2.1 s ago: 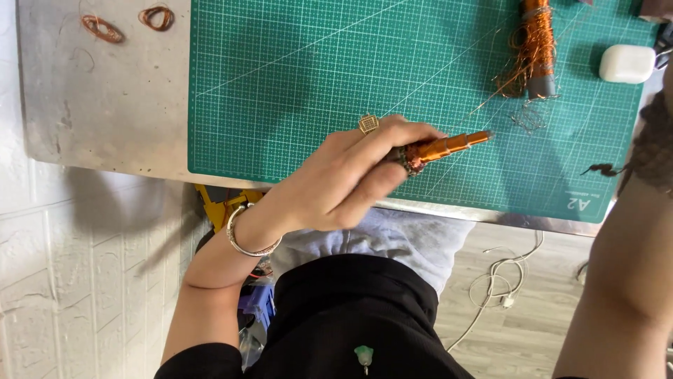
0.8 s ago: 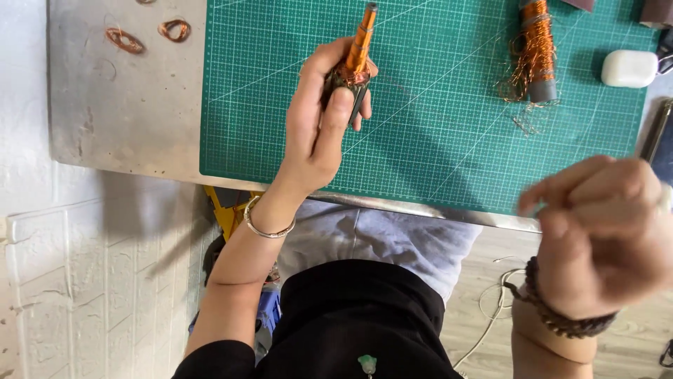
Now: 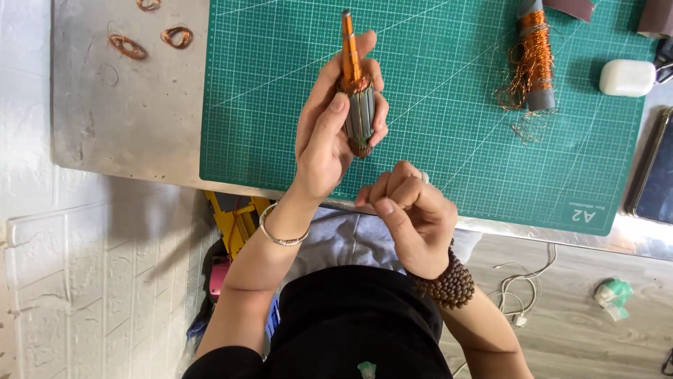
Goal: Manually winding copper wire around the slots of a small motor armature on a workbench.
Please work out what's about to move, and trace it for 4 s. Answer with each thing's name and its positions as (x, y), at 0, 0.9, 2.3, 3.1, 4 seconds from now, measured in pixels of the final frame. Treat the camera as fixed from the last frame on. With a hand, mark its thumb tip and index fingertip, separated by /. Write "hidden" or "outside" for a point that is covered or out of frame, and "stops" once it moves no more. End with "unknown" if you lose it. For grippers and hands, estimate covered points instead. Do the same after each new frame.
small motor armature with orange shaft: (360, 103) (363, 114) (345, 122) (344, 120) (350, 128)
thin copper wire strand: (360, 181) (360, 192) (386, 179) (377, 183) (364, 181)
left hand: (343, 94)/(372, 41) (364, 108)/(383, 53) (339, 117)/(349, 83) (340, 115)/(344, 79) (343, 121)/(347, 68)
right hand: (382, 201)/(391, 220) (384, 213)/(392, 231) (397, 184)/(401, 200) (392, 204)/(401, 222) (361, 185)/(350, 153)

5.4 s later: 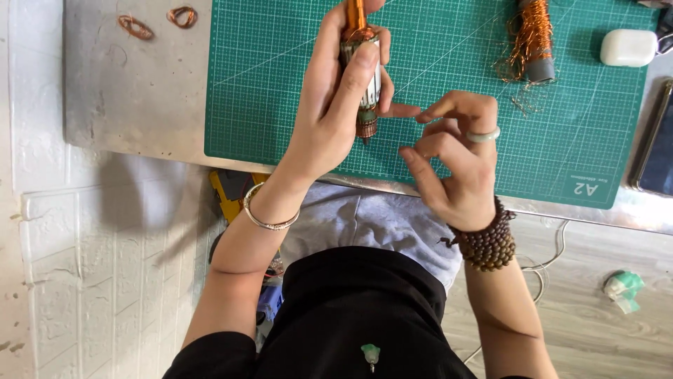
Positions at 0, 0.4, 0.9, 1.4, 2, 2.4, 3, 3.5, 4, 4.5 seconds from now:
small motor armature with orange shaft: (364, 65) (359, 72) (345, 66) (348, 70) (338, 61) (339, 48) (337, 54) (338, 60) (344, 69) (348, 68)
thin copper wire strand: (394, 142) (390, 140) (356, 144) (397, 113) (379, 121) (348, 139) (364, 141) (366, 144) (355, 147) hidden
left hand: (369, 53)/(384, 5) (360, 46)/(378, 37) (342, 45)/outside (347, 54)/(360, 26) (335, 40)/(341, 28) (337, 26)/outside (337, 25)/outside (344, 35)/outside (350, 52)/outside (347, 50)/outside
right hand: (406, 144)/(419, 155) (410, 137)/(416, 151) (359, 159)/(368, 182) (420, 98)/(421, 118) (384, 105)/(381, 127) (335, 159)/(345, 182) (370, 173)/(395, 192) (371, 169)/(396, 191) (353, 157)/(372, 180) (330, 143)/(334, 165)

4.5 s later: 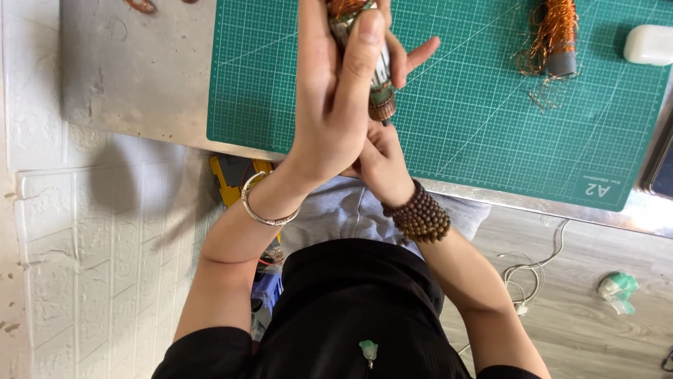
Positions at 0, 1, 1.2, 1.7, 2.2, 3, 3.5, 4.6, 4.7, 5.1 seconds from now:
small motor armature with orange shaft: (373, 51) (375, 54) (379, 54) (411, 73) (429, 68) (444, 83) (438, 99) (427, 113) (424, 116) (421, 109)
thin copper wire strand: hidden hidden hidden hidden hidden (468, 98) (489, 73) (452, 113) (445, 107) (433, 141)
left hand: (375, 30)/outside (386, 23)/outside (390, 21)/(391, 25) (422, 41)/(432, 51) (424, 49)/(463, 3) (451, 123)/(481, 40) (449, 130)/(466, 62) (435, 142)/(458, 97) (433, 143)/(453, 103) (430, 135)/(446, 101)
right hand: (342, 131)/(346, 154) (466, 102)/(475, 139) (412, 144)/(444, 167) (409, 86)/(467, 130) (425, 57)/(483, 108) (455, 103)/(491, 95) (527, 75)/(513, 56) (488, 107)/(465, 110) (462, 100)/(453, 98) (455, 151)/(445, 156)

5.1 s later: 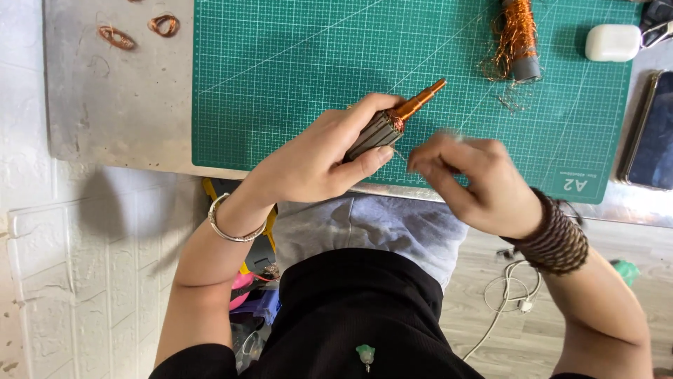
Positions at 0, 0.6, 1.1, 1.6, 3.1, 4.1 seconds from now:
small motor armature with orange shaft: (384, 128) (389, 140) (390, 139) (391, 137) (407, 136) (396, 160)
thin copper wire strand: (402, 156) (423, 132) (405, 166) (408, 166) (421, 148) (425, 153)
left hand: (394, 153)/(407, 118) (394, 166)/(413, 129) (397, 163)/(414, 129) (397, 162)/(415, 128) (408, 141)/(432, 133) (411, 179)/(408, 162)
right hand: (423, 164)/(415, 170) (446, 133)/(425, 122) (410, 184)/(412, 187) (417, 178)/(411, 199) (421, 148)/(446, 167) (428, 154)/(452, 161)

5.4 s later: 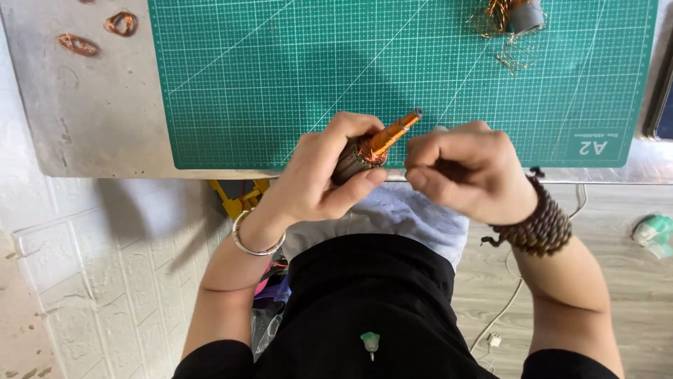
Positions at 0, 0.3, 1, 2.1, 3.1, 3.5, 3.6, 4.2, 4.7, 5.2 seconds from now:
small motor armature with orange shaft: (365, 154) (363, 146) (403, 156) outside outside outside outside outside outside outside
thin copper wire strand: (396, 166) (400, 185) hidden outside outside outside outside outside outside outside
left hand: (384, 175)/(380, 135) (378, 164)/(385, 135) (398, 172)/(425, 159) unknown
right hand: (410, 173)/(423, 190) (423, 201)/(423, 218) outside/(528, 377) outside unknown

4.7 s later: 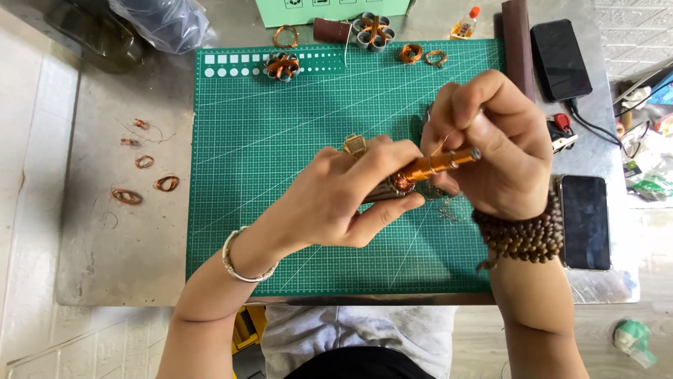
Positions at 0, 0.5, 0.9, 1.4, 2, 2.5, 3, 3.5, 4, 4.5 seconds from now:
small motor armature with orange shaft: (397, 182) (401, 189) (404, 204) (401, 205) (377, 145) (375, 137) (363, 128) (367, 131) (379, 144) (379, 161)
thin copper wire strand: (442, 153) (432, 172) (423, 175) (410, 173) (409, 153) (424, 144) (384, 142) (386, 150) (400, 153) (405, 155)
left hand: (418, 201)/(416, 158) (415, 209)/(409, 168) (418, 231)/(405, 187) (416, 235)/(397, 182) (399, 170)/(398, 135) (392, 159)/(382, 142) (384, 147)/(372, 127) (387, 153)/(381, 135) (390, 161)/(395, 153) (392, 181)/(391, 150)
right hand: (468, 122)/(460, 129) (450, 174)/(435, 162) (431, 150)/(424, 153) (411, 148)/(414, 154) (431, 151)/(426, 157) (470, 135)/(460, 141) (396, 150)/(398, 131) (391, 161)/(418, 178) (409, 149)/(442, 179) (415, 145)/(447, 184)

